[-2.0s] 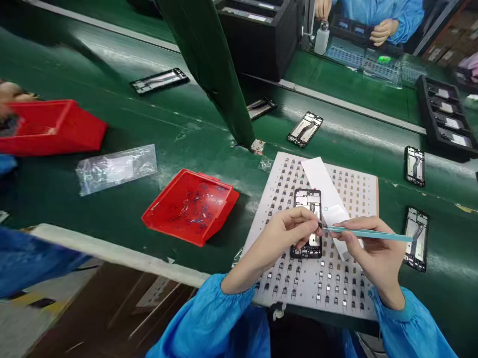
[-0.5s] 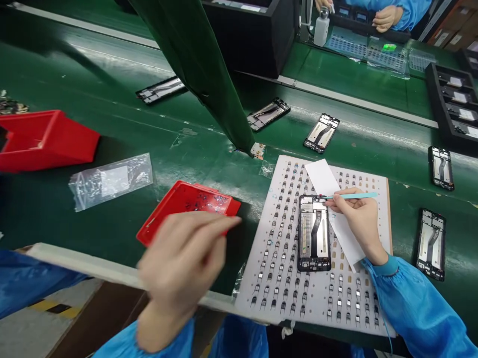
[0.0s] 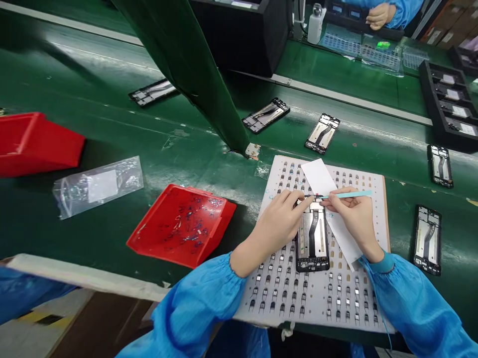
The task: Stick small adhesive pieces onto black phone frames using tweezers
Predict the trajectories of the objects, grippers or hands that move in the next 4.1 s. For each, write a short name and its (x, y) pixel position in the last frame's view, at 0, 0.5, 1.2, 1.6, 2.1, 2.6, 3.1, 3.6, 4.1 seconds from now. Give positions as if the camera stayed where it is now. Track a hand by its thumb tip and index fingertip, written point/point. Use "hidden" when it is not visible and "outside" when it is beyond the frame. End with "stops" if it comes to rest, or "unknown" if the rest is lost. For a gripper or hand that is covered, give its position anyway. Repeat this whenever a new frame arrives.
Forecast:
teal tweezers: (348, 195) (410, 241) (407, 248) (410, 247) (355, 193) (346, 195) (346, 195) (345, 199) (344, 203)
left hand: (295, 211)/(313, 199) (304, 212)/(317, 197) (360, 276)/(371, 260) (363, 278)/(372, 261) (300, 209)/(311, 197) stops
right hand: (326, 192)/(330, 195) (385, 237)/(387, 234) (387, 250)/(387, 247) (390, 250)/(390, 248) (332, 193)/(336, 195) (326, 194)/(330, 195) (326, 194)/(330, 196) (324, 199)/(326, 200) (325, 202)/(324, 203)

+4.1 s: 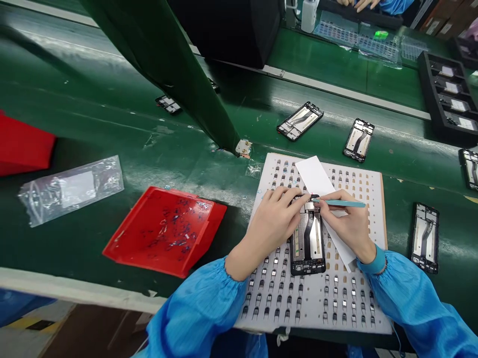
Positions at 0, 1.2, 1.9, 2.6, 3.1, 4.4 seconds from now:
teal tweezers: (341, 203) (420, 254) (416, 248) (392, 180) (382, 179) (364, 209)
black phone frame: (308, 237) (320, 141) (285, 120) stops
black phone frame: (300, 120) (300, 120) (321, 124) (309, 235) (314, 237) (314, 237)
left hand: (297, 207)/(309, 196) (312, 158)/(299, 115) (327, 140)/(320, 114) (306, 245)/(329, 243) (285, 218)/(294, 194) (248, 238)/(259, 234)
right hand: (321, 202)/(320, 204) (392, 243)/(390, 236) (388, 239)/(392, 233) (371, 176)/(370, 180) (363, 176)/(366, 180) (340, 205)/(342, 206)

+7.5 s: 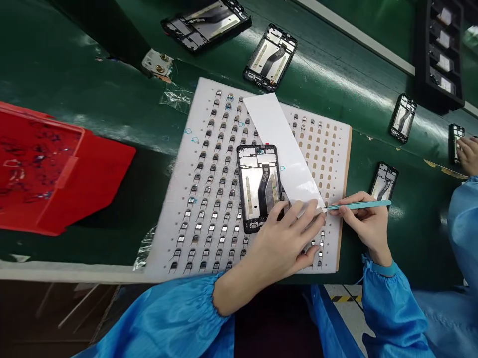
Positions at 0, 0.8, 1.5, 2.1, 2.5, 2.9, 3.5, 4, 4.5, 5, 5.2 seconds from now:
teal tweezers: (358, 205) (313, 141) (301, 141) (303, 145) (302, 149) (302, 154) stops
left hand: (317, 242)/(322, 218) (240, 154)/(256, 148) (243, 153)/(259, 147) (246, 153)/(262, 147) (246, 154)/(261, 147) (246, 153)/(262, 147) (259, 149)/(259, 155) (255, 160)/(257, 170) (244, 150)/(263, 146) stops
right hand: (338, 207)/(340, 205) (280, 139)/(291, 146) (273, 140)/(282, 146) (274, 144)/(282, 148) (277, 152)/(278, 152) (278, 154)/(277, 154) stops

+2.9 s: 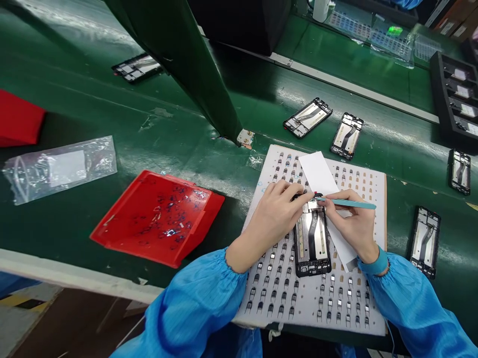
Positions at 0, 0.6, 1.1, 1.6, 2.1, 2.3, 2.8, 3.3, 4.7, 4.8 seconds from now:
teal tweezers: (348, 203) (347, 203) (347, 204) (347, 204) (347, 204) (347, 204) (348, 206) (345, 207) (374, 244) (369, 251)
left hand: (301, 200)/(312, 195) (311, 197)/(310, 202) (308, 206)/(309, 214) (300, 198)/(314, 194) (300, 199)/(313, 195) (301, 199)/(312, 196) (297, 198)/(313, 194) (298, 198)/(312, 195) (288, 237)/(296, 229) (287, 239)/(298, 229)
right hand: (326, 202)/(326, 202) (327, 201)/(325, 202) (327, 201)/(325, 203) (325, 202)/(325, 202) (327, 202)/(325, 202) (327, 202)/(325, 203) (327, 202)/(325, 203) (326, 203)/(323, 203) (346, 242)/(348, 235) (343, 246)/(343, 239)

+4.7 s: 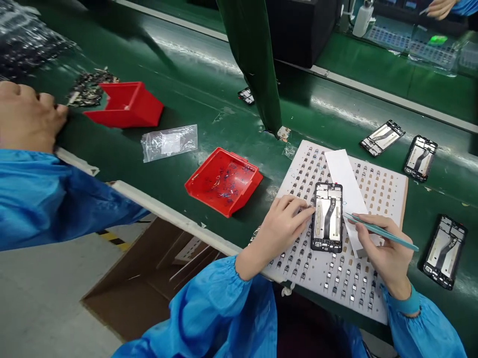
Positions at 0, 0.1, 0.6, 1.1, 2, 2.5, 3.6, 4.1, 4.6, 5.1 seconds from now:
teal tweezers: (382, 232) (377, 238) (384, 233) (430, 244) (443, 233) (424, 297) (404, 295) (378, 271) (365, 211) (364, 211)
black phone frame: (327, 217) (327, 217) (332, 221) (345, 203) (364, 130) stops
black phone frame: (382, 137) (382, 137) (382, 137) (382, 137) (398, 148) (348, 235) (325, 234) stops
left hand: (306, 215)/(314, 211) (306, 217)/(315, 212) (326, 236)/(316, 216) (323, 224)/(314, 199) (401, 162)/(400, 138) (342, 238)/(360, 233) (347, 273)/(358, 275) (306, 243)/(309, 249) unknown
right hand: (357, 228)/(359, 220) (354, 232)/(354, 223) (362, 230)/(363, 222) (399, 231)/(408, 225) (426, 218)/(421, 217) (398, 285)/(396, 284) (375, 287)/(378, 287) (347, 253)/(352, 248) (344, 205)/(347, 207) (342, 205)/(344, 207)

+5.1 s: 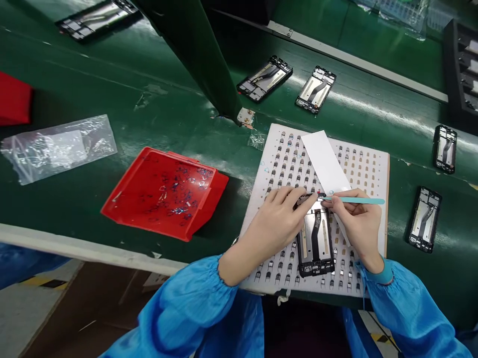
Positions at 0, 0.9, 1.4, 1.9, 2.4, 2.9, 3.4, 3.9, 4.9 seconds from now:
teal tweezers: (355, 200) (405, 231) (404, 230) (406, 231) (355, 202) (354, 202) (353, 205) (354, 206) (351, 211)
left hand: (298, 210)/(315, 197) (348, 256)/(364, 240) (351, 255)/(364, 241) (358, 259)/(371, 240) (301, 205)/(310, 194) (301, 206)/(313, 195) stops
right hand: (330, 197)/(333, 198) (385, 233)/(384, 229) (381, 231)/(381, 229) (387, 232)/(388, 231) (333, 198)/(335, 198) (332, 197)/(333, 198) (330, 203)/(331, 201) (330, 204)/(329, 202) (328, 207)/(325, 204)

